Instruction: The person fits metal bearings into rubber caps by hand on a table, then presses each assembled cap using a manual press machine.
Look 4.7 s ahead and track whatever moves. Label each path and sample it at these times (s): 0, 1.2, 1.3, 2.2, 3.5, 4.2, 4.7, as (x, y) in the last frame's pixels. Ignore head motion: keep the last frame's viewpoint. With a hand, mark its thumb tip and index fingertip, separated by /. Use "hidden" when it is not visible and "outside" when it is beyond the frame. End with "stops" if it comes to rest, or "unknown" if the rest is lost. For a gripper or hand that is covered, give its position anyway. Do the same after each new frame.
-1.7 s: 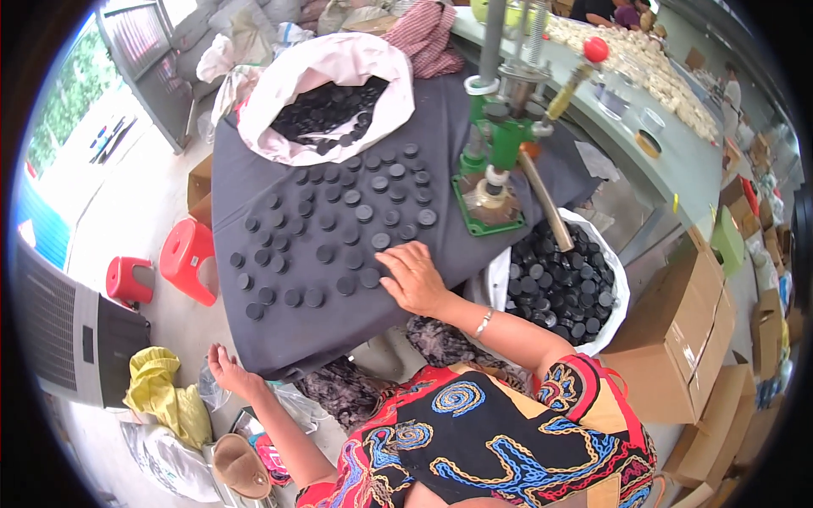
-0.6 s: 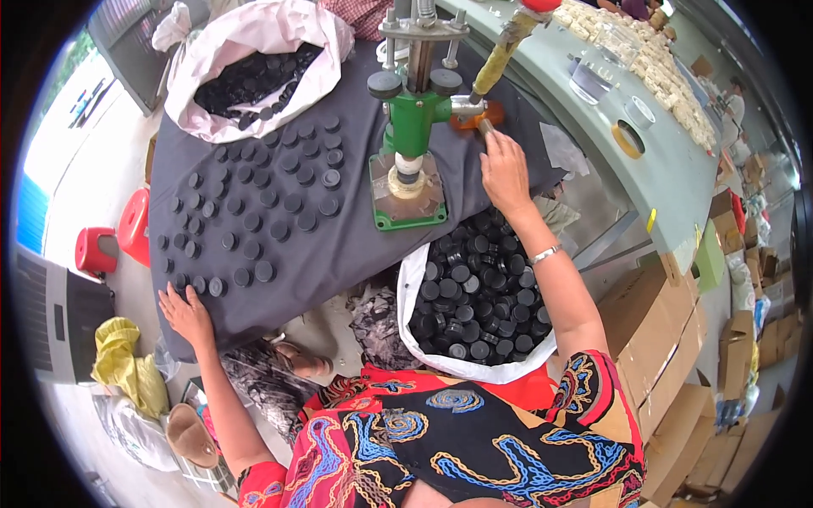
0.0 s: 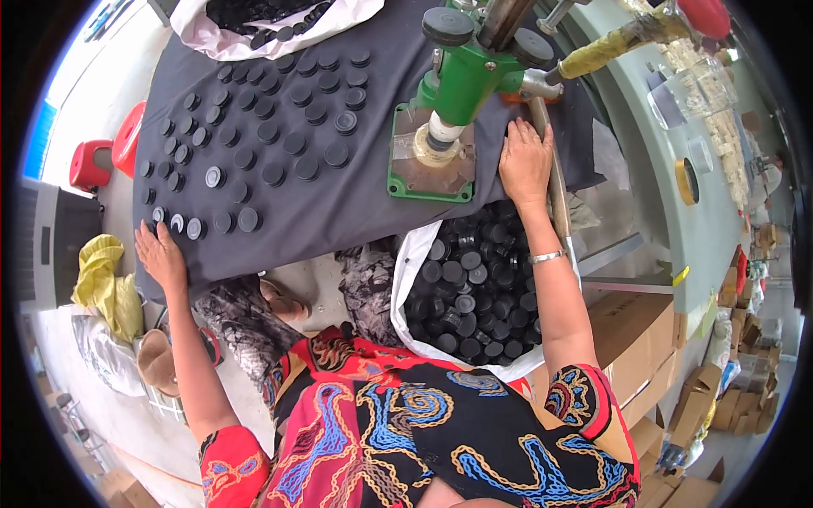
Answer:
press lever with red knob: (622, 43) (622, 43) (622, 43) (622, 43) (620, 28) (641, 28) (617, 42)
left hand: (160, 225)/(142, 222) (392, 241)/(389, 244) (396, 244)/(389, 244) (368, 226)/(364, 222) (344, 165)/(338, 141) (344, 159)/(340, 137) (341, 168)/(333, 137)
right hand: (507, 136)/(512, 123) (434, 259)/(435, 246) (430, 262)/(432, 248) (458, 228)/(460, 218) outside unknown

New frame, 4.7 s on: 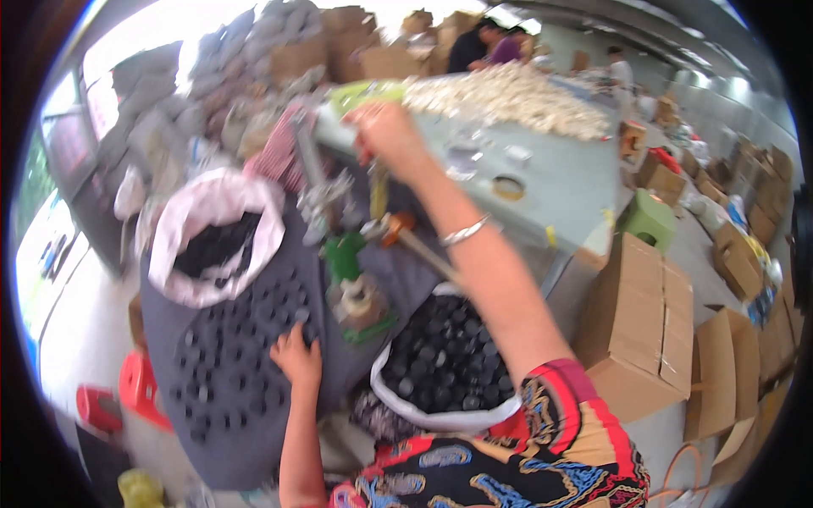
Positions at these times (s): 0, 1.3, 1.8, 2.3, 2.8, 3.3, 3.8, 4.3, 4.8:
press lever with red knob: (377, 184) (394, 206) (401, 268) (389, 199) (388, 195) (398, 255) (397, 243) (391, 205) (389, 204)
black rubber cap: (309, 334) (358, 291) hidden hidden hidden hidden hidden hidden hidden
black rubber cap: (302, 315) (302, 315) (302, 315) (309, 302) (354, 294) (350, 298) hidden hidden hidden
black rubber cap: (278, 337) (278, 337) (278, 337) (278, 337) (278, 337) (278, 337) (271, 335) (294, 312) (317, 317)
left hand: (313, 343)/(298, 325) (369, 292)/(335, 263) (298, 316)/(292, 303) (321, 309)/(308, 291) (363, 298)/(337, 267) (360, 300)/(327, 270) (283, 332)/(276, 325) (301, 319)/(298, 314) (324, 323)/(311, 300)
right hand: (350, 115)/(341, 125) (406, 138)/(387, 140) (441, 287)/(427, 276) (386, 125)/(369, 127) (390, 116)/(373, 123) (437, 240)/(417, 237) (428, 212)/(410, 209) (398, 134)/(379, 135) (396, 129)/(376, 129)

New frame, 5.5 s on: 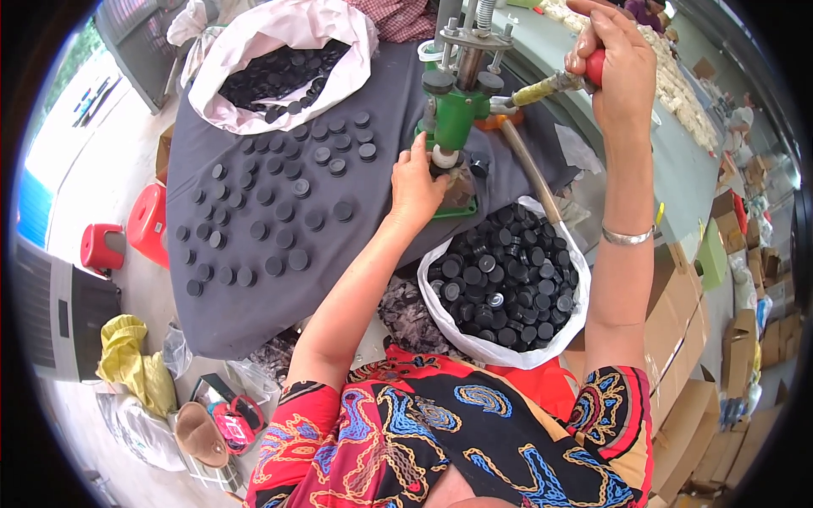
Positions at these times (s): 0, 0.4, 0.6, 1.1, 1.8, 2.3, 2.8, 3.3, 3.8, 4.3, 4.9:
press lever with red knob: (546, 88) (536, 143) (529, 163) (544, 105) (545, 96) (531, 153) (542, 141) (546, 102) (545, 101) (538, 138) (546, 126)
black rubber cap: (440, 171) (433, 173) (418, 176) hidden hidden hidden hidden hidden hidden hidden hidden
black rubber cap: (343, 211) (343, 211) (343, 211) (344, 210) (441, 169) (433, 170) hidden hidden hidden hidden hidden
black rubber cap: (314, 220) (314, 220) (314, 220) (314, 220) (314, 220) (314, 220) (307, 218) (381, 192) (441, 171) (433, 168) hidden
left hand: (443, 179)/(422, 133) (442, 178)/(414, 133) (415, 185)/(400, 145) (349, 219)/(347, 197) (443, 179)/(421, 127) (441, 177)/(409, 132) (321, 223)/(318, 201) (383, 199)/(376, 156) (438, 177)/(420, 126) (448, 176)/(412, 132) (307, 259)/(302, 238)
right hand: (603, 14)/(576, 5) (600, 154)/(576, 136) (562, 212)/(552, 199) (600, 50)/(578, 37) (607, 28)/(583, 20) (582, 179)/(563, 162) (599, 132)/(581, 117) (600, 43)/(578, 27) (605, 45)/(577, 27) (598, 144)/(577, 129) (588, 106)/(573, 92)

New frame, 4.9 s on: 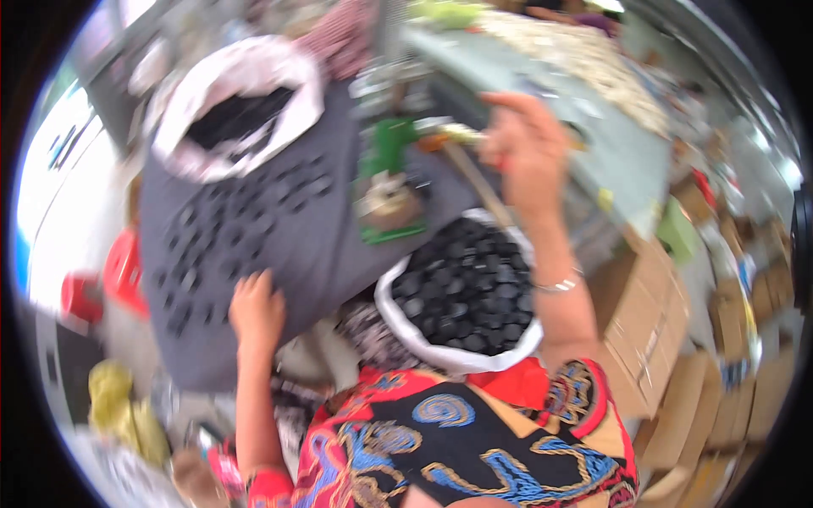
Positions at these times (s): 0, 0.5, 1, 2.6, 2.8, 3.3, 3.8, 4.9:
press lever with red knob: (470, 137) (475, 113) (475, 103) (465, 136) (467, 119) (468, 107) (471, 130) (464, 110)
black rubber cap: (267, 282) (298, 263) (327, 239) hidden hidden hidden hidden hidden
black rubber cap: (252, 272) (252, 272) (252, 272) (234, 271) (265, 261) (380, 194) (388, 194) hidden
black rubber cap: (245, 298) (245, 298) (245, 298) (245, 298) (245, 298) (245, 298) (245, 298) (283, 258)
left hand: (275, 290)/(269, 271) (300, 274)/(301, 256) (334, 247)/(317, 217) (260, 274)/(255, 261) (271, 269)/(267, 255) (379, 208)/(367, 168) (394, 197)/(368, 161) (291, 266)/(276, 235)
right hand: (507, 112)/(492, 101) (489, 44)/(472, 43) (504, 29)/(484, 23) (526, 104)/(502, 95) (517, 54)/(495, 46) (508, 34)/(484, 26) (523, 90)/(498, 81) (506, 32)/(486, 28)

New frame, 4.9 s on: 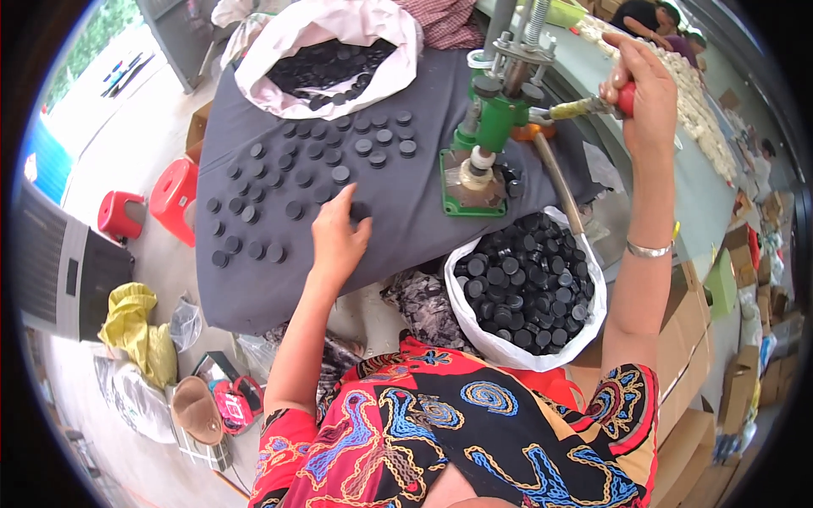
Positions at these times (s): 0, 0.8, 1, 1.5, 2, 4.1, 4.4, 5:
press lever with red knob: (575, 109) (582, 117) (578, 135) (560, 152) (586, 121) (576, 157) (580, 126) (590, 108)
black rubber cap: (360, 211) (478, 170) (477, 169) hidden hidden hidden hidden hidden
left hand: (363, 221)/(355, 187) (483, 179)/(457, 132) (484, 177)/(456, 134) (351, 213)/(342, 189) (286, 252)/(282, 231) (377, 170)/(375, 152) (338, 183)/(336, 168) (339, 182)/(339, 164)
right hand: (626, 47)/(608, 38) (633, 74)/(612, 62) (631, 121)/(611, 107) (605, 185)/(592, 171) (602, 60)/(589, 57) (596, 195)/(589, 185) (593, 99)/(584, 98) (601, 39)/(588, 41)

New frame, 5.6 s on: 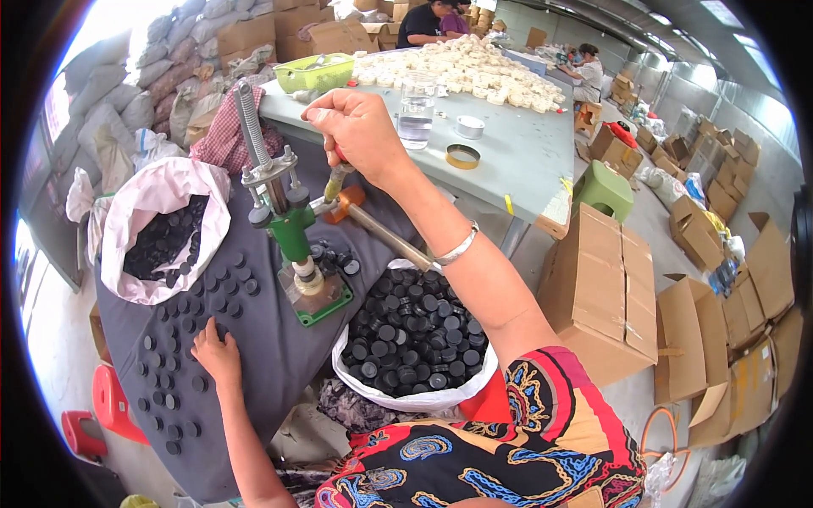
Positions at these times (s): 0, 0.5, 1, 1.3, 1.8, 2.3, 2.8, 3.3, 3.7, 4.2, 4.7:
press lever with red knob: (335, 182) (329, 185) (331, 177) (330, 181) (334, 202) (347, 235) (332, 192) (328, 194) (327, 195) (340, 238) (330, 214)
black rubber cap: (221, 331) (229, 338) (295, 292) (312, 280) (310, 277) hidden hidden hidden hidden hidden hidden
black rubber cap: (211, 361) (211, 361) (211, 361) (211, 361) (211, 361) (209, 353) (243, 333) (305, 280) (304, 279) (301, 282) hidden
left hand: (224, 337)/(210, 319) (235, 344)/(214, 320) (300, 300)/(275, 266) (311, 287)/(284, 252) (319, 275)/(281, 252) (231, 344)/(221, 333) (251, 338)/(235, 316) (310, 285)/(284, 256) (314, 282)/(279, 256) (312, 283)/(278, 258) (209, 381)/(193, 371)
right hand: (311, 113)/(305, 122) (305, 118)/(300, 126) (321, 98)/(311, 105) (323, 102)/(312, 106) (348, 144)/(337, 147) (384, 232)/(373, 236) (336, 117)/(326, 122) (336, 120)/(324, 123) (336, 120)/(323, 123) (382, 251)/(372, 248) (360, 165)/(349, 171)

